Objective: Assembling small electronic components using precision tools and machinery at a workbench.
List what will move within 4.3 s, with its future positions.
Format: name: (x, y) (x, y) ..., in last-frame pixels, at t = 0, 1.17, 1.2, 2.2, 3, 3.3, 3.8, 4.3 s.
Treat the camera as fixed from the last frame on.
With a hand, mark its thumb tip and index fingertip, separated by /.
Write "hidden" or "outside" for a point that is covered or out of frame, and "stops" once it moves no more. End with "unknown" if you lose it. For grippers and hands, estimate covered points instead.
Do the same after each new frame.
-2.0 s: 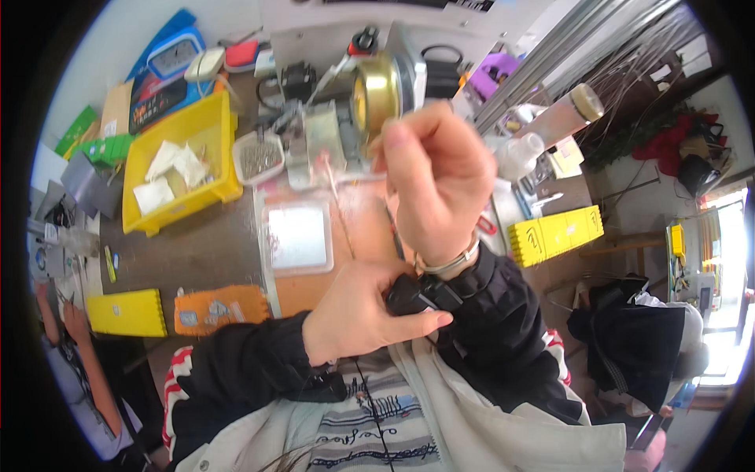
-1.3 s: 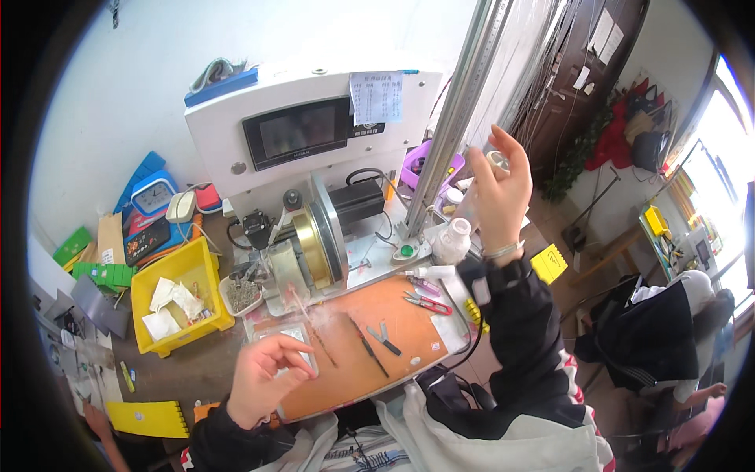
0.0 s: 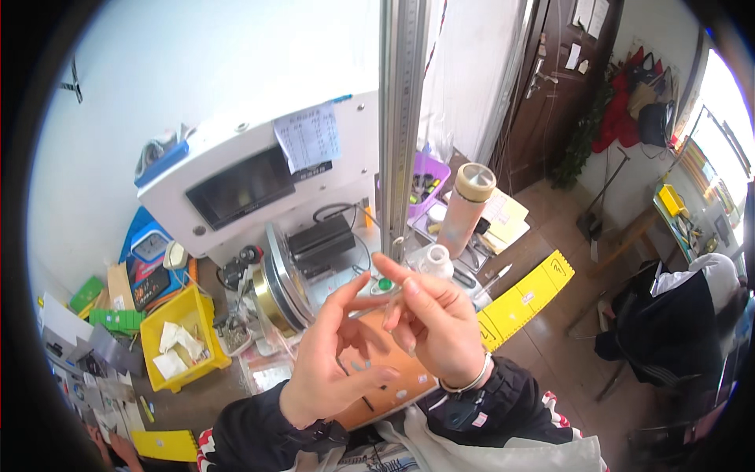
thin clear fishing line: (395, 295) (454, 295) (447, 294) (375, 335) (295, 312) (335, 275) (283, 291) (277, 293)
left hand: (404, 372)/(371, 284) (361, 370)/(299, 300) (376, 380)/(324, 306) (326, 364)/(325, 354) (249, 348)/(243, 342) (247, 328)/(231, 304) (272, 304)/(265, 293) (258, 305)/(256, 299)
right hand: (410, 282)/(376, 259) (474, 284)/(459, 324) (461, 285)/(445, 325) (469, 265)/(436, 267) (365, 286)/(362, 278) (321, 280)/(319, 275) (304, 285)/(297, 284) (304, 286)/(301, 285)

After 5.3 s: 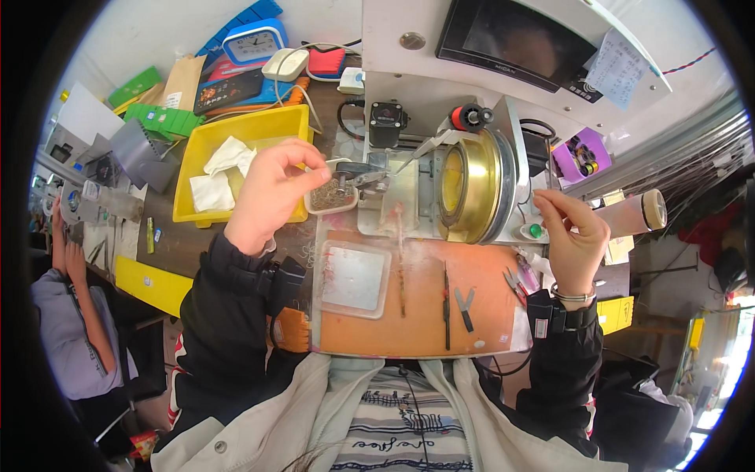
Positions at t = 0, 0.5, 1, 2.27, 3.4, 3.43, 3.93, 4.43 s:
thin clear fishing line: (427, 183) (553, 212) (584, 205) (396, 205) (387, 219) (385, 221) (394, 169) (396, 207)
left hand: (322, 176)/(321, 172) (316, 187)/(331, 142) (330, 203)/(361, 161) (325, 187)/(345, 133) (361, 271)/(367, 266) (361, 273)/(365, 266) (381, 155)/(392, 142) (375, 246)/(395, 239)
right hand: (541, 202)/(542, 194) (561, 226)/(559, 212) (589, 213)/(589, 211) (380, 233)/(388, 202) (394, 207)/(375, 207) (393, 208)/(375, 209) (400, 166)/(395, 168) (406, 203)/(392, 208)

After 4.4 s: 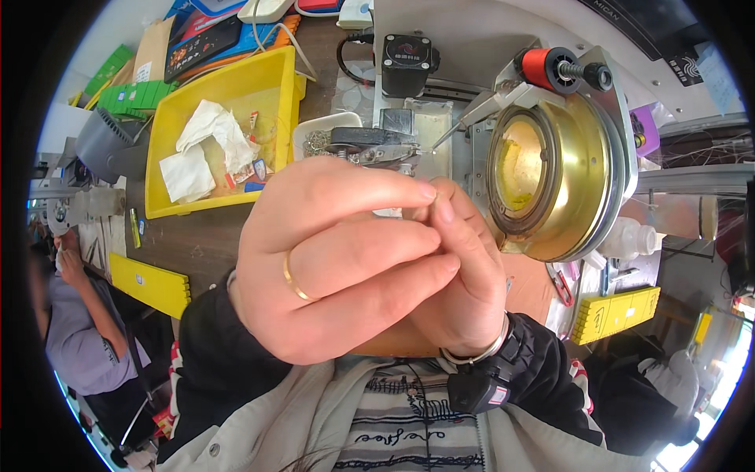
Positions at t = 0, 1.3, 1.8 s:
thin clear fishing line: (433, 203) (436, 225) (432, 221)
left hand: (400, 263)/(432, 262) (394, 213)/(417, 218) (394, 214)/(412, 220)
right hand: (447, 193)/(425, 201) (466, 286)/(457, 267) (468, 289)/(457, 271)

